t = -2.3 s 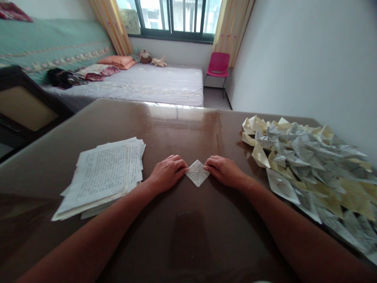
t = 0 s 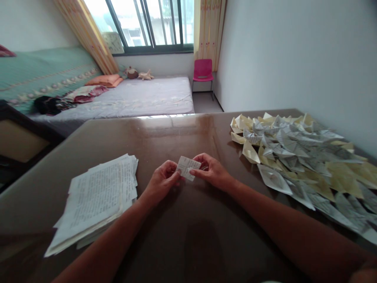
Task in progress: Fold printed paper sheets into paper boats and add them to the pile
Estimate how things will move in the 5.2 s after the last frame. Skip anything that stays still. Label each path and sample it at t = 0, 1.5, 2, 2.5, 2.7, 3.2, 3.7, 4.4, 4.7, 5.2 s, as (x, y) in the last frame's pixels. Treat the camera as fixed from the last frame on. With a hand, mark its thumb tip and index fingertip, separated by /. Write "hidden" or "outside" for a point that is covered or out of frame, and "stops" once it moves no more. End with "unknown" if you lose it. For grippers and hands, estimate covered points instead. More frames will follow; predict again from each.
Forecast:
white printed paper boat: (188, 167) (191, 171) (191, 171) (191, 171) (191, 170) (188, 168) (187, 176) (187, 177) (187, 180) (189, 183)
left hand: (184, 171)/(180, 173) (184, 172)/(187, 167) (180, 183)/(188, 174) (179, 183)/(184, 178) (182, 180)/(187, 174) (184, 174)/(187, 167) (186, 175)/(190, 166) (186, 181)/(191, 166) (187, 179)/(191, 167) (188, 179)/(193, 169)
right hand: (190, 172)/(193, 164) (198, 170)/(198, 168) (202, 178)/(196, 173) (205, 180)/(204, 182) (195, 174)/(189, 160) (194, 172)/(188, 165) (191, 178)/(185, 171) (190, 181)/(186, 179) (192, 183)/(192, 185) (194, 183)/(191, 185)

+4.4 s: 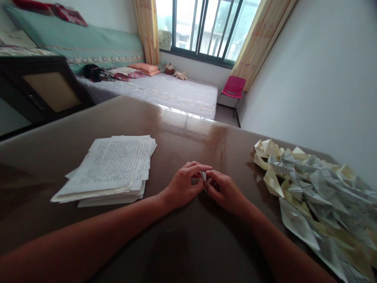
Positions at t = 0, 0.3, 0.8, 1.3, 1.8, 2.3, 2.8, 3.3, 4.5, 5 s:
left hand: (203, 182)/(213, 170) (205, 180)/(213, 170) (205, 181)/(214, 173) (207, 181)/(214, 171) (203, 181)/(212, 165) (196, 177)/(199, 175) (195, 183)/(199, 187) (194, 188)/(205, 179) (202, 175)/(203, 173) (202, 174)/(204, 175)
right hand: (206, 184)/(201, 180) (207, 186)/(206, 189) (208, 188)/(205, 189) (208, 187)/(203, 180) (209, 179)/(208, 176) (210, 182)/(207, 175) (212, 188)/(207, 184) (208, 186)/(203, 179) (210, 175)/(206, 173) (210, 178)/(207, 179)

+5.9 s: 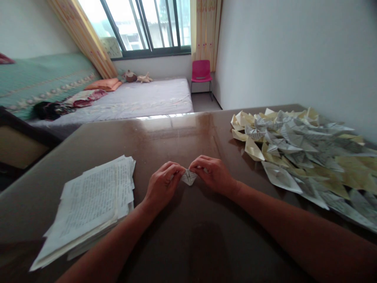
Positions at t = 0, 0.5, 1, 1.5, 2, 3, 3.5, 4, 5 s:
white printed paper boat: (188, 177) (187, 158) (188, 164) (186, 164) (189, 169) (189, 165) (188, 168) (199, 184) hidden
left hand: (183, 172)/(185, 175) (169, 160)/(170, 162) (184, 177)/(186, 168) (179, 168)/(173, 170) (184, 173)/(179, 177) (177, 176)/(179, 175) (180, 177)/(183, 168) (188, 191)/(192, 188) (181, 201)/(190, 185)
right hand: (194, 169)/(191, 173) (203, 151)/(205, 154) (199, 159)/(200, 160) (199, 157)/(202, 156) (194, 170)/(194, 172) (203, 163)/(199, 159) (199, 173)/(197, 172) (212, 187)/(209, 184) (271, 147)/(266, 128)

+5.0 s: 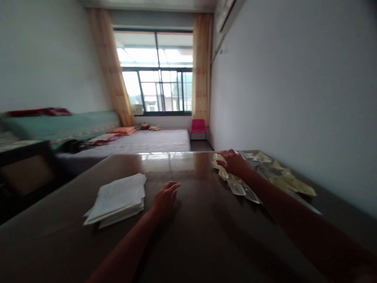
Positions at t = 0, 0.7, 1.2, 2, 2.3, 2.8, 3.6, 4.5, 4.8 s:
left hand: (177, 192)/(182, 186) (131, 208)/(128, 203) (132, 208)/(127, 205) (135, 211)/(129, 205) (130, 208)/(128, 206) (130, 209)/(129, 207) (133, 207)/(130, 204) (129, 209)/(130, 207) (121, 196)/(123, 195)
right hand: (219, 161)/(218, 154) (187, 202)/(182, 206) (186, 200)/(182, 204) (187, 201)/(182, 205) (186, 201)/(182, 204) (186, 201)/(182, 204) (187, 201)/(182, 204) (186, 200)/(182, 202) (166, 205)/(167, 208)

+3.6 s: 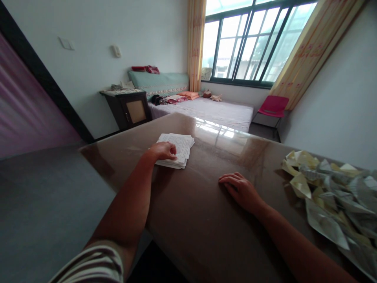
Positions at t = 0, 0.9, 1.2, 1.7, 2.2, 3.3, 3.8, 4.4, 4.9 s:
white printed paper sheet: (177, 148) (177, 148) (167, 148) (166, 146) (166, 145) (167, 145) (190, 143) (231, 177) (233, 171)
left hand: (175, 159)/(174, 155) (173, 159)/(173, 157) (170, 145)/(172, 145) (170, 146)/(173, 146) (170, 146)/(173, 146) (174, 135)/(173, 145) (189, 144)/(189, 147) (216, 182)/(217, 179) (222, 167)/(224, 161)
right hand: (226, 185)/(219, 184) (226, 184)/(220, 183) (202, 175)/(203, 178) (178, 156)/(176, 156) (170, 159)/(172, 154) (181, 148)/(185, 150) (206, 146)/(206, 144) (243, 185)/(241, 188) (241, 176)/(245, 166)

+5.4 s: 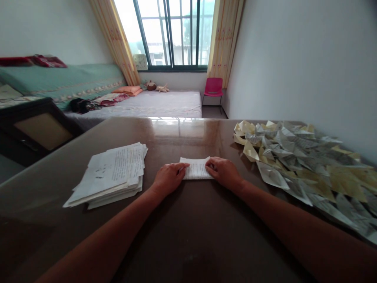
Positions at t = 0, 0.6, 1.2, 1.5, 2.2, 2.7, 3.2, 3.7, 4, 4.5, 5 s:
white printed paper sheet: (197, 168) (197, 169) (196, 169) (196, 170) (197, 170) (198, 165) (198, 166) (203, 176) (206, 177) (207, 169) (206, 169)
left hand: (186, 169)/(189, 166) (185, 167)/(186, 165) (207, 195)/(207, 177) (208, 195)/(209, 178) (186, 182)/(190, 175) (193, 180)/(192, 170) (184, 177)/(190, 172) (187, 182)/(198, 180) (187, 184)/(200, 182) (184, 182)/(198, 181) (185, 183)/(197, 181)
right hand: (207, 167)/(208, 168) (207, 166)/(208, 167) (207, 166)/(208, 167) (208, 167)/(207, 165) (214, 181)/(213, 183) (207, 176)/(207, 177) (212, 172)/(210, 173) (201, 190)/(204, 191) (209, 190)/(204, 188) (210, 169)/(210, 166) (208, 169)/(208, 160)

